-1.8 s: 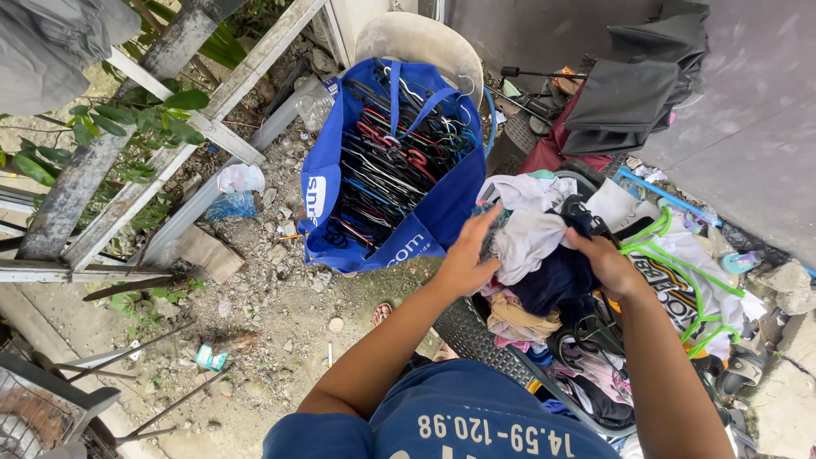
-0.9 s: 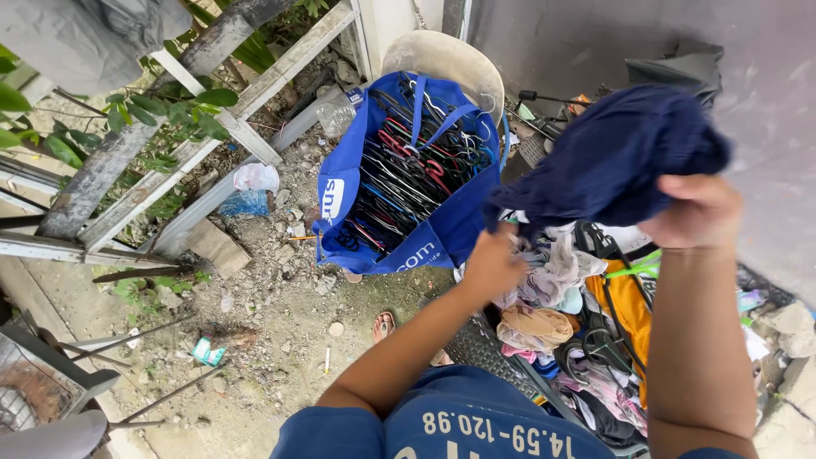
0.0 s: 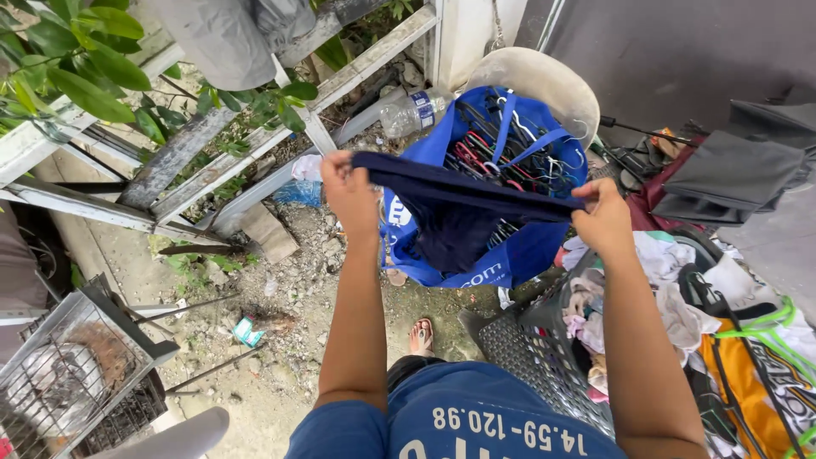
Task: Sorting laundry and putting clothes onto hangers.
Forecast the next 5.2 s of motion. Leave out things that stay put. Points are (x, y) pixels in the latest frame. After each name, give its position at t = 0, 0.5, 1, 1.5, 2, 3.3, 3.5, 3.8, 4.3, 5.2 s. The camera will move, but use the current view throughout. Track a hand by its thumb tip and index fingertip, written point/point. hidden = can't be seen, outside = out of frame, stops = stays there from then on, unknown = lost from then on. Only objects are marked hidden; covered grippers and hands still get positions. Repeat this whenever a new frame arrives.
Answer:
navy blue shorts: (459, 210) (457, 205) (432, 192) (439, 216) (450, 233) (449, 221) (449, 214) (447, 197) (446, 235) (442, 228)
left hand: (361, 167)/(356, 159) (427, 224)/(425, 178) (403, 190)/(401, 136) (414, 202)/(427, 156) (444, 270)/(456, 281) (402, 212)/(393, 195) (396, 213)/(387, 194) (398, 187)/(388, 162) (430, 223)/(421, 213) (408, 207)/(404, 198)
right hand: (580, 211)/(581, 192) (487, 230)/(492, 178) (475, 235)/(463, 185) (458, 229)/(436, 238) (483, 220)/(476, 231) (501, 210)/(497, 212) (522, 200)/(514, 198) (503, 210)/(502, 203) (484, 242)/(504, 239) (464, 270)/(473, 259)

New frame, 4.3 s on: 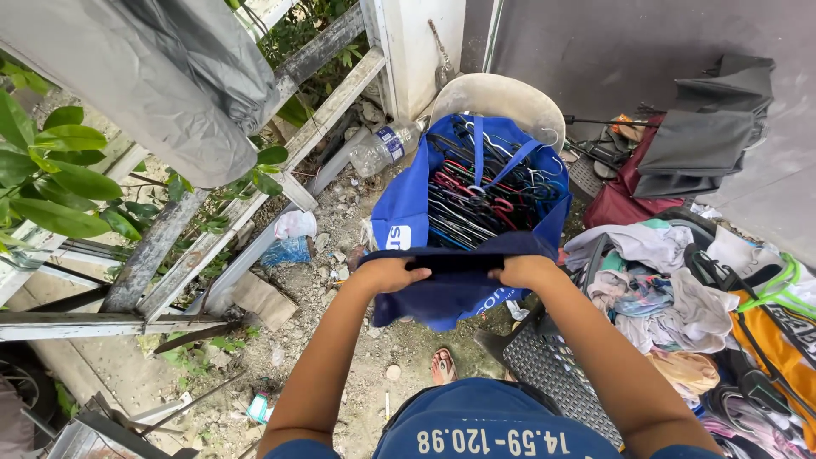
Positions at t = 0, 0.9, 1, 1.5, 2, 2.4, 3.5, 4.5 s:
navy blue shorts: (449, 280) (447, 281) (433, 275) (408, 276) (407, 261) (418, 257) (429, 194) (523, 202)
white wire hanger: hidden hidden hidden hidden (499, 198) (516, 191) (411, 84) (539, 137)
left hand: (431, 275)/(418, 265) (407, 267)/(400, 259) (384, 262)/(387, 241) (376, 260)/(373, 247) (392, 253)/(390, 236) (405, 250)/(405, 234) (370, 159)/(364, 161) (442, 190)/(424, 186)
right hand: (488, 278)/(507, 269) (480, 320)/(486, 305) (470, 321)/(467, 305) (467, 236)/(468, 223) (475, 198)/(479, 197) (504, 170)/(508, 172) (504, 53)/(491, 59) (546, 132)/(544, 126)

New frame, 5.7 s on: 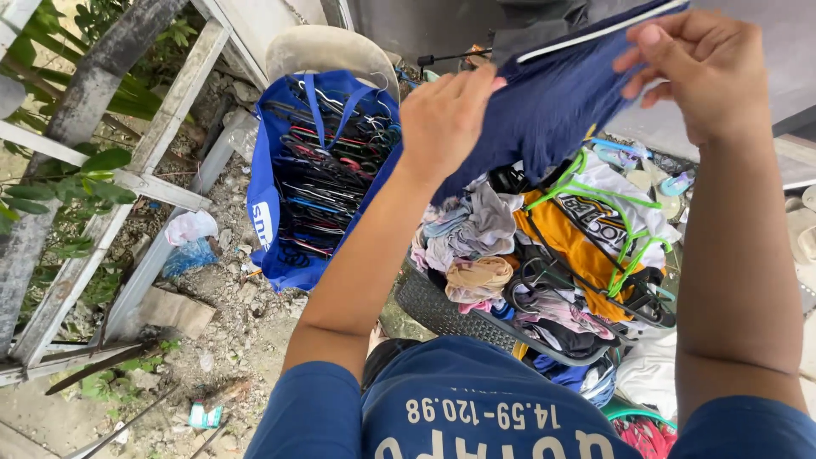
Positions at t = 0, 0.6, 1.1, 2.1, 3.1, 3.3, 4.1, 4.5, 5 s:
navy blue shorts: (548, 108) (782, 189) (624, 211) (552, 166) stops
white wire hanger: (612, 28) (577, 157) (559, 223) stops
white camisole: (491, 219) (491, 219) (499, 208) (525, 184) (487, 196) (484, 195) (503, 82) (331, 213) (256, 269)
left hand: (503, 83)/(493, 72) (588, 115)/(604, 132) (483, 220)/(481, 199) (468, 189)/(488, 203) (427, 180)/(444, 172) (442, 194)/(456, 175) (406, 81)/outside (211, 179)/(224, 157) (164, 293)/(171, 260)
right hand: (654, 27)/(646, 38) (773, 107)/(766, 100) (577, 263)/(575, 244) (586, 135)/(579, 133) (563, 168)/(532, 139) (532, 176)/(518, 150) (655, 91)/(673, 41) (424, 184)/(412, 127) (323, 200)/(312, 204)

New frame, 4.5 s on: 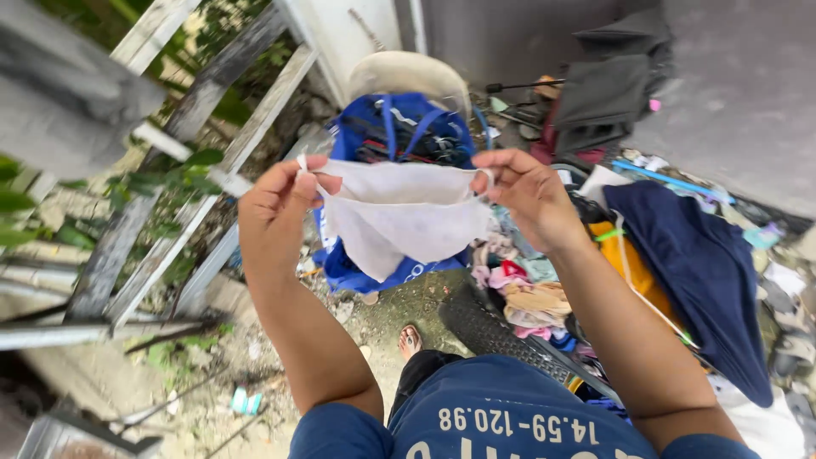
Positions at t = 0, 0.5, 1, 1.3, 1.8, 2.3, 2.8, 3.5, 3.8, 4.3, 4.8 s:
white camisole: (402, 217) (309, 263) (356, 252) (360, 238) (333, 211) (322, 179) (321, 184) (308, 186) (309, 192) (264, 216) (251, 237)
black plastic hanger: hidden hidden hidden hidden (389, 124) (369, 97) (344, 93) (325, 99) (302, 95) (351, 103) (404, 146)
left hand: (307, 175)/(319, 158) (241, 272)/(250, 244) (316, 236)/(316, 208) (330, 217)/(327, 190) (304, 202)/(295, 178) (270, 168)/(286, 160) (262, 174)/(280, 168) (243, 189)/(261, 179) (231, 191)/(247, 181) (253, 191)/(269, 180) (237, 211)/(250, 170)
right hand: (490, 200)/(486, 147) (386, 208)/(375, 211) (407, 211)/(410, 210) (397, 186)/(404, 164) (383, 128)/(385, 135) (414, 90)/(406, 104) (376, 151)/(374, 154) (363, 147)/(383, 125) (398, 131)/(395, 129) (337, 148)/(318, 141) (443, 143)/(443, 143)

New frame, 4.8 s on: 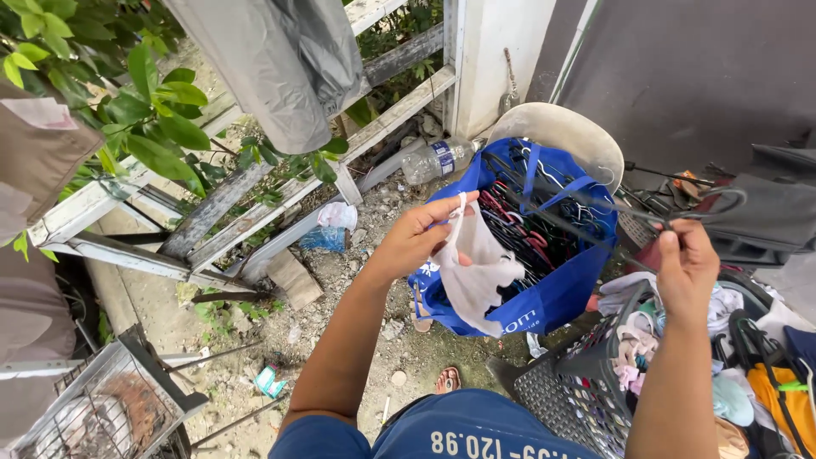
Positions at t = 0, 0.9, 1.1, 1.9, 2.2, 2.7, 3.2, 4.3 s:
white camisole: (474, 270) (479, 261) (469, 269) (477, 270) (457, 263) (426, 262) (481, 279) (567, 285)
black plastic hanger: (612, 217) (525, 227) (512, 239) (514, 199) (484, 202) (529, 231) (533, 232) (574, 243)
left hand: (448, 232)/(477, 196) (475, 231)/(474, 219) (465, 236)/(457, 227) (429, 211)/(432, 207) (387, 206)/(389, 198) (435, 219)/(437, 208) (458, 232)/(456, 219) (518, 252)/(517, 243)
right hand: (667, 232)/(665, 232) (546, 236)/(558, 225) (511, 274)/(512, 269) (514, 270)/(519, 256) (564, 259)/(562, 265) (500, 251)/(495, 257) (509, 258)/(505, 258) (640, 239)/(644, 235)

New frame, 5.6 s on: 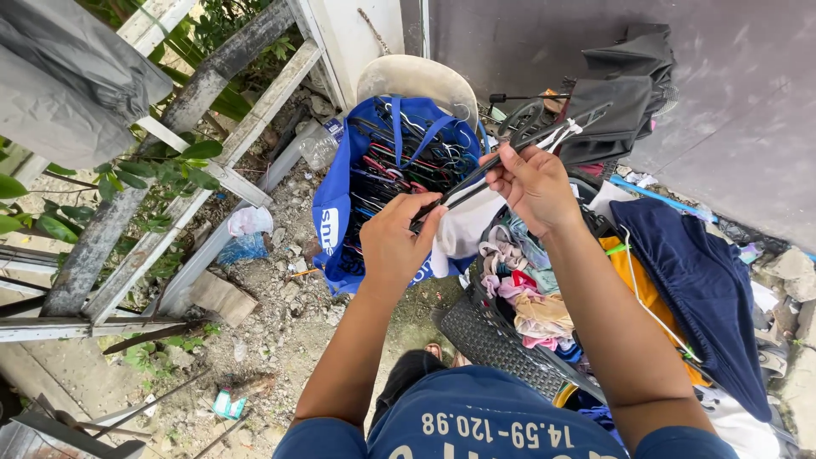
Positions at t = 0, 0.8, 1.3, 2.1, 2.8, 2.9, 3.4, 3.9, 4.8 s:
navy blue shorts: (699, 287) (699, 287) (699, 287) (699, 287) hidden hidden hidden hidden (701, 326)
white camisole: (469, 219) (573, 160) outside (738, 262) (734, 217) (741, 223) (773, 252) (754, 256) (720, 263)
black plastic hanger: (510, 159) (599, 152) outside (687, 285) (738, 255) (747, 253) (738, 245) outside (620, 229)
bunch of clothes on hangers with orange jersey: (637, 287) (637, 287) (637, 287) (647, 263) (720, 260) (715, 258) (703, 248) (775, 217) (637, 253)
small pale lavender garment: hidden hidden hidden hidden (629, 256) (636, 256) (631, 261) (631, 226) (552, 208)
left hand: (442, 209)/(436, 197) (519, 214)/(518, 195) outside/(812, 266) (570, 252)/(573, 248) (603, 244)/(608, 234) (620, 248)/(624, 241) (615, 269)/(611, 253) (637, 210)/(620, 207) (552, 198)/(544, 191)
right hand: (511, 148)/(501, 158) (628, 131)/(606, 127) outside (639, 332)/(671, 297) (735, 282)/(751, 247) (727, 272)/(764, 236) (697, 282)/(749, 270) (774, 258)/(807, 260) (614, 292)/(634, 240)

